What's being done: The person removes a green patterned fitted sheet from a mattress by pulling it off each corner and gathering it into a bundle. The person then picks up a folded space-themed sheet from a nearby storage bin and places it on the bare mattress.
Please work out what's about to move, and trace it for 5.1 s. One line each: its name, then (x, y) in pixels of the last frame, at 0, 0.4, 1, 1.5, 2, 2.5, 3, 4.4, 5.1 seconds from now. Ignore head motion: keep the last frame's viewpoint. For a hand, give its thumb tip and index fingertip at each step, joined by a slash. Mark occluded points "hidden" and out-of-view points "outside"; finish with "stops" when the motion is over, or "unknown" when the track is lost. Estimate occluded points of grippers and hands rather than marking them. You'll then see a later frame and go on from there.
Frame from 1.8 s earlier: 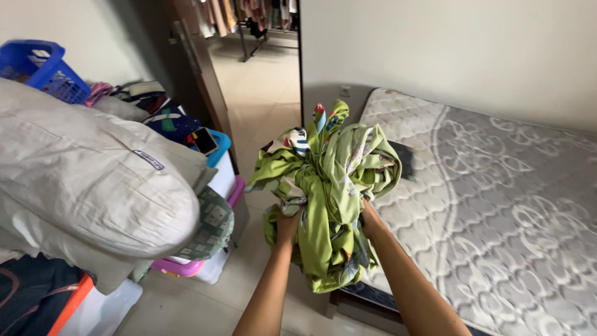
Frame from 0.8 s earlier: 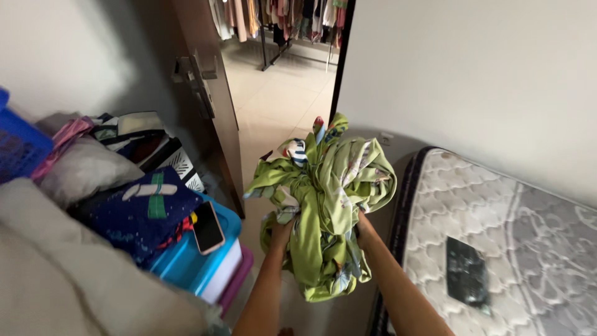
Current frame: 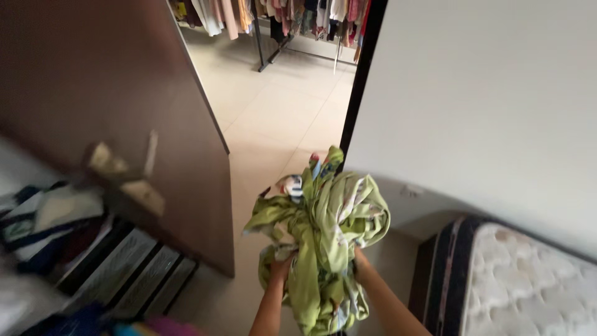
green patterned fitted sheet: (319, 238) (313, 227) (299, 227) (280, 234) stops
grey quilted mattress: (522, 285) (522, 285) (522, 285) (522, 285) (522, 285) (522, 285) (522, 285) outside outside
left hand: (299, 243)/(286, 240) (297, 243)/(286, 251) (282, 229)/(272, 237) (282, 224)/(272, 225) (317, 227)/(315, 216) (366, 233)/(369, 216) (457, 292)/(474, 270) outside outside
right hand: (348, 234)/(333, 238) (339, 225)/(327, 229) (318, 222)/(310, 229) (307, 211)/(317, 214) (319, 227)/(324, 220) (372, 231)/(384, 218) (469, 299)/(499, 296) outside outside

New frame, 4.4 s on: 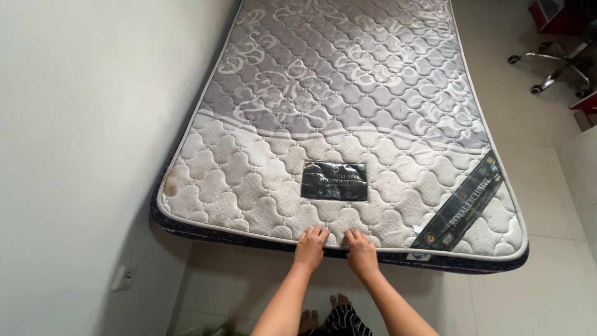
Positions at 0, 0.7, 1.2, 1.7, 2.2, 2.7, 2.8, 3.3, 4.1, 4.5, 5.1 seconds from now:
grey quilted mattress: (336, 112) (339, 104) (335, 107) (333, 106) (327, 100) outside stops
left hand: (321, 247)/(327, 233) (330, 230)/(328, 227) (324, 254)/(323, 250) (316, 251)/(316, 245) (321, 259)/(322, 247) (348, 246)/(342, 224) (360, 250)/(356, 227) outside/(485, 310) outside outside outside
right hand: (349, 251)/(346, 232) (352, 236)/(355, 234) (349, 258)/(351, 255) (343, 250)/(341, 249) (346, 258)/(343, 245) (358, 244)/(368, 225) (370, 250)/(383, 232) outside unknown

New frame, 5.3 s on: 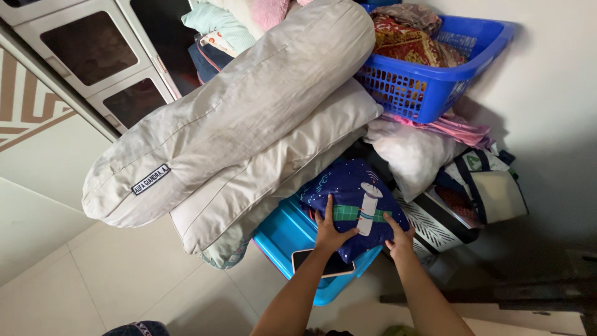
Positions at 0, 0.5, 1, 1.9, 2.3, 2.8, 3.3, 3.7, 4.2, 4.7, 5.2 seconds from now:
navy space-themed sheet: (354, 203) (360, 213) (341, 224) (299, 229) (301, 217) (312, 237) (307, 243) (299, 248) (283, 261) (273, 262) (263, 264)
left hand: (358, 232)/(327, 193) (354, 232)/(330, 195) (315, 243)/(324, 240) (290, 250)/(271, 231) (276, 261)/(271, 228) (274, 268)/(274, 240) (254, 248)/(259, 227) (240, 243)/(248, 243) (247, 261)/(253, 260) (243, 262)/(251, 265) (240, 262)/(245, 250)
right hand: (384, 214)/(407, 219) (387, 221)/(408, 218) (331, 195)/(354, 168) (306, 257)/(295, 207) (344, 157)/(352, 145) (305, 219)/(293, 199) (307, 237)/(302, 201) (303, 240)/(305, 209) (299, 215)/(296, 206) (300, 255)/(297, 195) (293, 237)/(285, 213)

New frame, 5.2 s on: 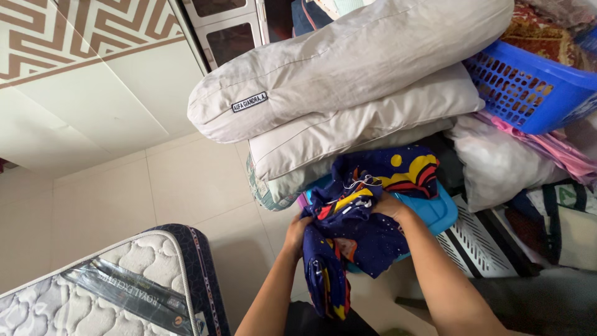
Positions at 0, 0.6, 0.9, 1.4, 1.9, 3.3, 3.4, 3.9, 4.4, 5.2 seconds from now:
navy space-themed sheet: (328, 229) (314, 214) (303, 190) (271, 190) (251, 214) (93, 275) (58, 291) outside outside outside
small navy space-themed pillowcase: (366, 224) (363, 216) (384, 201) (405, 202) (320, 278) (320, 278) (320, 278) hidden hidden hidden
left hand: (311, 218)/(316, 210) (285, 199)/(289, 199) (255, 185)/(263, 189) (175, 198)/(184, 192) (158, 231)/(163, 212) outside/(32, 333) outside outside outside outside
right hand: (362, 214)/(359, 190) (366, 195)/(372, 181) (394, 184)/(406, 179) (416, 183)/(438, 186) (305, 187)/(311, 159) (94, 230)/(110, 226) (60, 239)/(79, 236) outside outside outside

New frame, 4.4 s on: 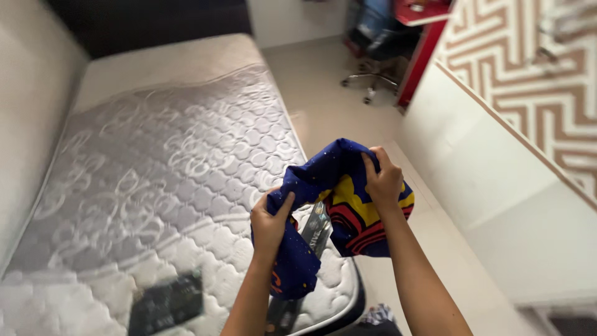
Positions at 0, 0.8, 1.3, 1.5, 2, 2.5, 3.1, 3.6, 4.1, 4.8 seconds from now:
navy space-themed sheet: (334, 177) (332, 155) (313, 117) (305, 99) (282, 68) (253, 58) (223, 85) (212, 99) (213, 103) (217, 100)
left hand: (291, 195)/(287, 191) (285, 174)/(282, 178) (271, 138)/(273, 144) (270, 122)/(272, 125) (259, 87)/(259, 93) (238, 77)/(238, 83) (211, 108)/(214, 118) (200, 109)/(195, 107) (223, 111)/(216, 108) (216, 106)/(206, 105)
right hand: (364, 152)/(366, 151) (356, 117)/(359, 116) (331, 89)/(334, 88) (319, 75)/(322, 74) (290, 47)/(290, 46) (252, 39)/(251, 38) (213, 60)/(211, 59) (220, 89)/(209, 83) (228, 86)/(218, 81) (217, 79)/(214, 78)

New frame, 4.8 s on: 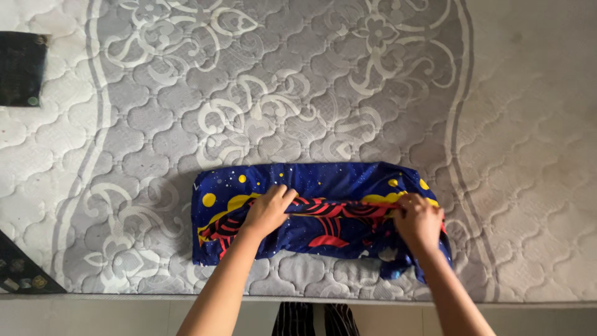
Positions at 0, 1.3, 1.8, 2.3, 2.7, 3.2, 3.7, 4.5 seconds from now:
navy space-themed sheet: (319, 213) (319, 165) (314, 163) (312, 163) (316, 156) (316, 161) (305, 57) (303, 75)
left hand: (292, 214)/(289, 195) (314, 180)/(307, 149) (295, 189)/(298, 181) (279, 156)/(273, 133) (288, 117)/(292, 88) (294, 105)/(292, 98) (288, 45)/(275, 5) (302, 135)/(296, 117)
right hand: (397, 209)/(399, 201) (371, 186)/(371, 157) (380, 181)/(375, 166) (370, 148)/(382, 126) (364, 132)/(387, 87) (372, 116)/(376, 109) (353, 31)/outside (373, 96)/(361, 74)

